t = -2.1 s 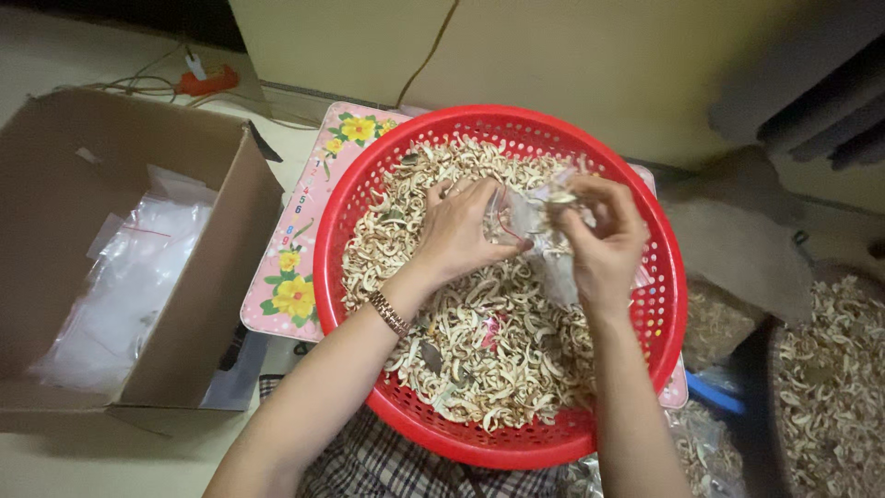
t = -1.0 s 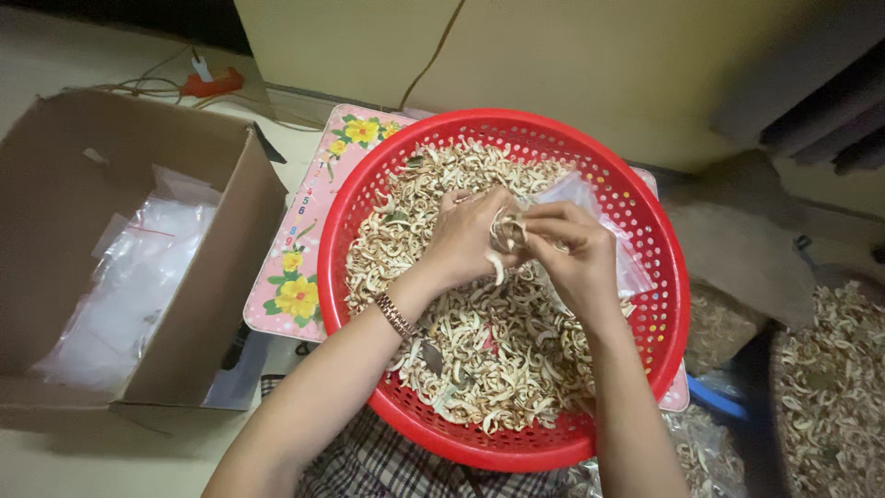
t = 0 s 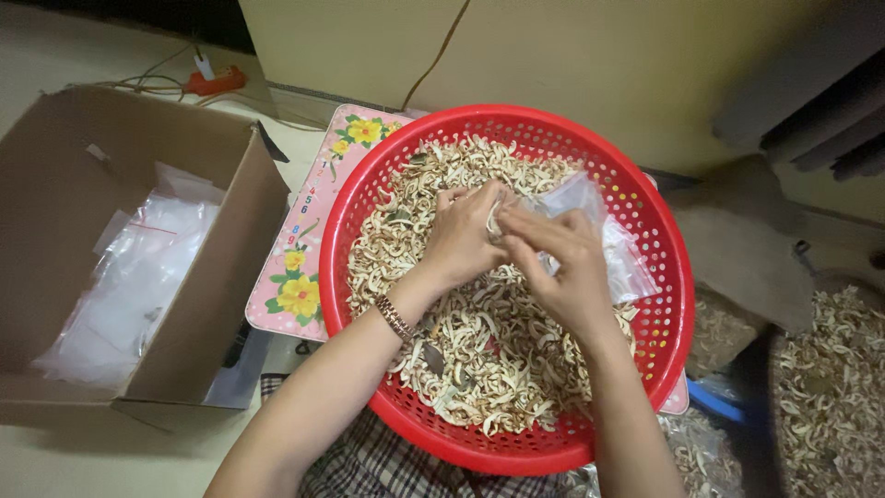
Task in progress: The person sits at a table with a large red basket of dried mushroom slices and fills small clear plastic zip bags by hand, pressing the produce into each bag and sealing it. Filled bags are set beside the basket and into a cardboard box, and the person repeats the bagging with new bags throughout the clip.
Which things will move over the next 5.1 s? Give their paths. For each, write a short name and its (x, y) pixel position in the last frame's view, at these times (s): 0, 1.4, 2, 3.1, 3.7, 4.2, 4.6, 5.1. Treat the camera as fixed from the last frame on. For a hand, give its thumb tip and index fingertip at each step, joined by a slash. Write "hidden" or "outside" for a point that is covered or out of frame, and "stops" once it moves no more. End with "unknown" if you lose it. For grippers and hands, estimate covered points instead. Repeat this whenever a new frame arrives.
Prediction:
small clear plastic zip bag: (501, 221) (493, 194) (491, 196) outside hidden hidden hidden hidden
small clear plastic zip bag: (595, 238) (595, 238) (595, 238) (595, 238) (595, 238) (564, 249) (576, 167) (503, 194)
left hand: (534, 251)/(510, 208) (511, 200)/(515, 178) (516, 187)/(512, 174) (466, 196)/(485, 207) (472, 190)/(493, 196) (502, 186)/(519, 183) (535, 234)/(528, 147) (544, 243)/(494, 95)
right hand: (509, 245)/(504, 222) (534, 217)/(526, 200) (525, 214)/(518, 202) outside (634, 391)/(638, 378) (556, 297)/(564, 299) (625, 186)/(615, 181) (524, 210)/(520, 208)

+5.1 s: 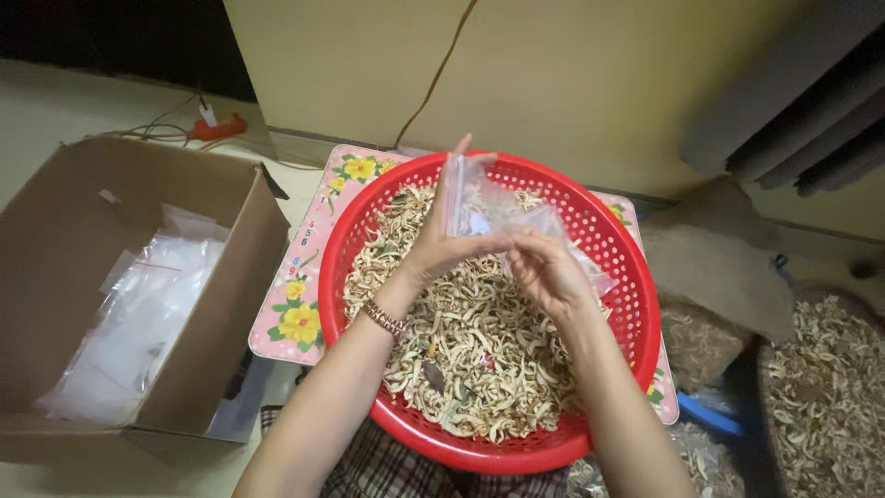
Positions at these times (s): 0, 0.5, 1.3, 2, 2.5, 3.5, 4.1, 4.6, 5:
small clear plastic zip bag: (487, 208) (499, 228) (511, 227) (503, 243) (465, 215) (472, 232) (483, 265) (456, 256) (455, 255)
handful of dried mushroom slices: hidden hidden hidden hidden hidden (533, 253) (520, 255) stops
left hand: (526, 249)/(473, 119) (529, 259)/(498, 173) (490, 252)/(490, 187) (526, 277)/(518, 198) (503, 229)/(475, 165) (483, 249)/(492, 174) (507, 298)/(506, 207) (499, 269)/(516, 207) (489, 275)/(520, 209)
right hand: (509, 225)/(505, 223) (537, 222)/(534, 218) (551, 229)/(541, 225) (518, 241)/(501, 225) (536, 228)/(515, 220) (553, 287)/(543, 220) (523, 282)/(524, 228) (517, 288)/(524, 252) (515, 273)/(519, 243)

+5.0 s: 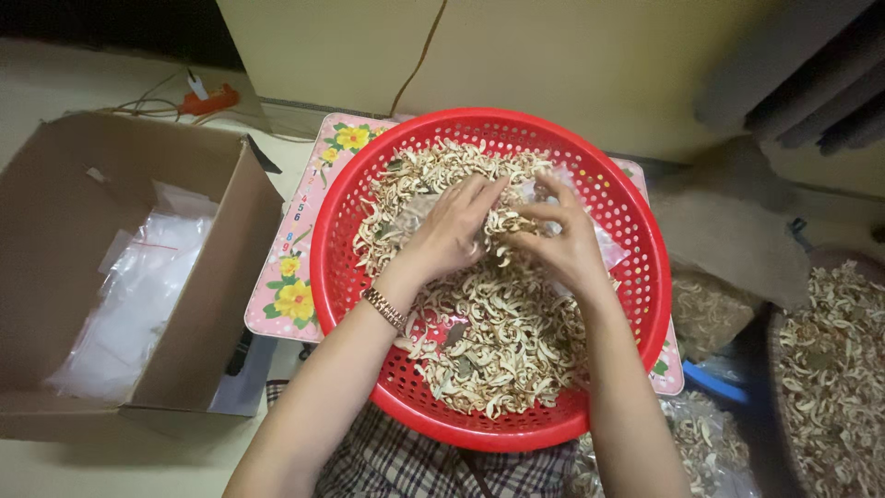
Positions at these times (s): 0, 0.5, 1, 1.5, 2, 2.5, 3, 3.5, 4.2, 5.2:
small clear plastic zip bag: (445, 221) (450, 221) (491, 230) (488, 219) (490, 216) (480, 211) (461, 203) (464, 211) (483, 215) (483, 213)
left hand: (482, 242)/(513, 170) (490, 235)/(523, 162) (496, 247)/(513, 182) (503, 234)/(493, 183) (503, 245)/(493, 183) (504, 226)/(495, 178) (506, 216)/(484, 176) (502, 226)/(482, 174) (484, 222)/(491, 178) (507, 242)/(506, 151)
right hand: (509, 238)/(514, 207) (517, 218)/(515, 200) (508, 231)/(513, 215) (510, 219)/(513, 193) (517, 212)/(525, 191) (478, 235)/(474, 226) (493, 258)/(490, 223) (512, 226)/(513, 207) (494, 233)/(491, 212) (472, 217)/(470, 220)

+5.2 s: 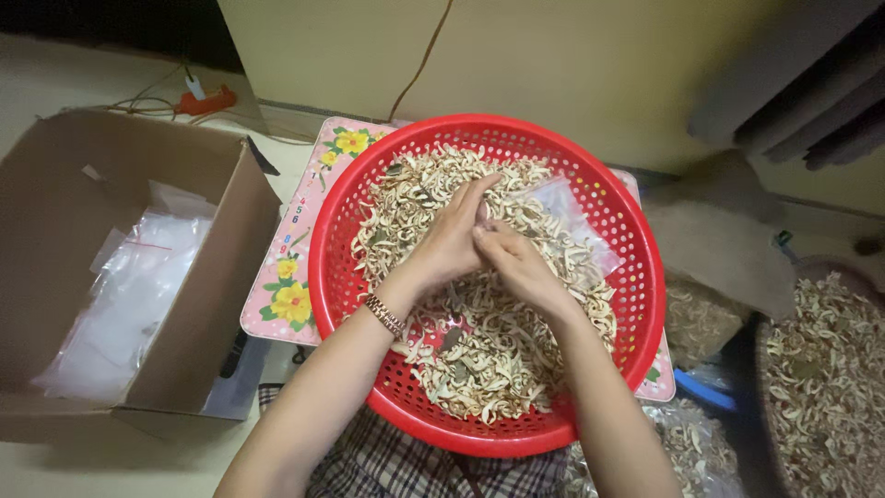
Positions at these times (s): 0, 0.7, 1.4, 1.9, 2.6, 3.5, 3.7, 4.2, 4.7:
small clear plastic zip bag: (483, 221) (474, 196) (482, 206) (487, 217) (502, 217) (464, 221) (456, 221) (466, 220) (475, 205)
left hand: (506, 250)/(506, 162) (498, 234)/(466, 186) (499, 239)/(477, 189) (504, 239)/(486, 190) (514, 217)/(514, 186) (499, 246)/(496, 221) (450, 227)/(447, 202) (499, 187)/(504, 179) (433, 113)/(452, 101)
right hand: (472, 225)/(469, 228) (550, 195)/(542, 201) (506, 227)/(508, 207) (496, 242)/(491, 230) (544, 203)/(542, 208) unknown

